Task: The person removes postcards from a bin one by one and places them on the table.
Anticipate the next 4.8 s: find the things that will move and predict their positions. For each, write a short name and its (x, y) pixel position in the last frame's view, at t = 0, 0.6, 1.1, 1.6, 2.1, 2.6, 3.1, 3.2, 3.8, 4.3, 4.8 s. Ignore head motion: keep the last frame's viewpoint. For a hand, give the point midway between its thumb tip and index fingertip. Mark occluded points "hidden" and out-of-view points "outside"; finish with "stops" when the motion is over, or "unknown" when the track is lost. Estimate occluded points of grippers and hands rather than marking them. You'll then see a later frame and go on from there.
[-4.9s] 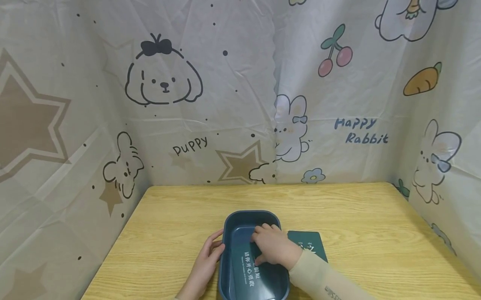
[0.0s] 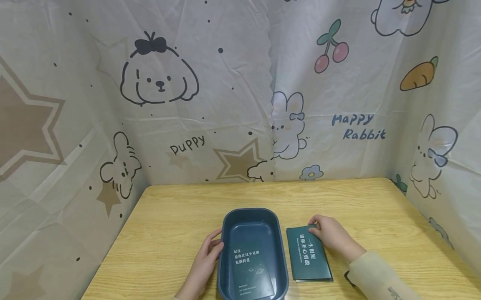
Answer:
right hand: (301, 225) (302, 226) (302, 227) (302, 228) (302, 227) (302, 228) (302, 228) (302, 228) (292, 220) (267, 231) (251, 239)

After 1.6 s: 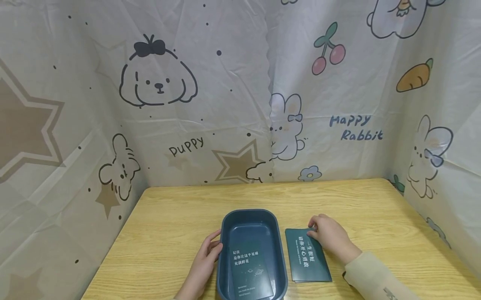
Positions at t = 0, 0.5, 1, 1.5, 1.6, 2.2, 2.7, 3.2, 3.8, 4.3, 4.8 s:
right hand: (301, 228) (301, 228) (301, 228) (300, 229) (300, 229) (291, 221) (266, 231) (250, 240) (244, 247) (244, 250) (246, 251)

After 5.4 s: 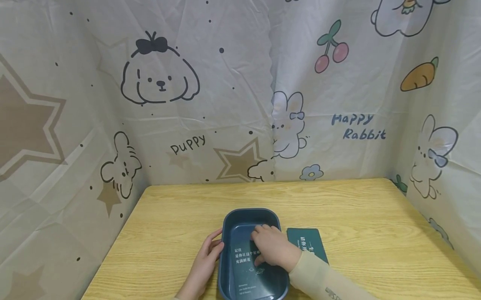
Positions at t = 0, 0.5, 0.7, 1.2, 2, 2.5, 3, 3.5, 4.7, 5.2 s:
green postcard with planet drawing: (252, 269) (251, 270) (250, 269) (250, 269) (253, 244) (285, 226) (305, 234) (309, 245) (308, 250) (308, 251)
right hand: (248, 250) (246, 250) (246, 249) (244, 238) (254, 214) (287, 195) (301, 205) (302, 217) (301, 223) (301, 224)

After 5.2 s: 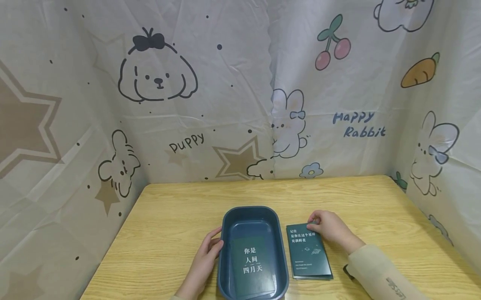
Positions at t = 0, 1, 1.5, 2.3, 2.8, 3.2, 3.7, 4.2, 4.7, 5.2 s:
right hand: (300, 222) (301, 224) (301, 225) (299, 223) (287, 220) (271, 220) (249, 229) (240, 240) (240, 242) (242, 244)

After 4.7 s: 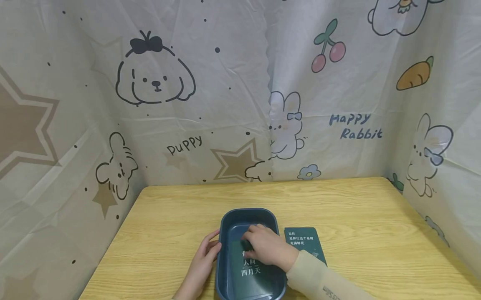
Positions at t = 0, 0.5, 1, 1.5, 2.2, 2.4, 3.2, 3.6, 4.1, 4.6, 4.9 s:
green postcard with three rows of large white characters: (250, 268) (250, 268) (251, 267) (250, 268) (250, 266) (250, 265) (259, 244) (271, 233) (288, 232) (308, 237) (308, 247)
right hand: (238, 244) (241, 246) (240, 246) (239, 246) (239, 237) (239, 236) (252, 216) (269, 205) (285, 202) (298, 208) (295, 218)

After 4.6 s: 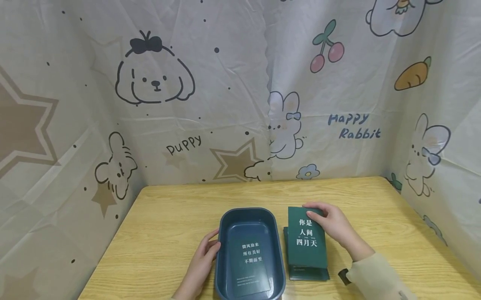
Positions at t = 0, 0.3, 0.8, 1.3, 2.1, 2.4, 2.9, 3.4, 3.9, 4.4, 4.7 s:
green postcard with three rows of large white characters: (307, 237) (307, 246) (305, 249) stops
right hand: (297, 208) (294, 217) (292, 221) (293, 224) stops

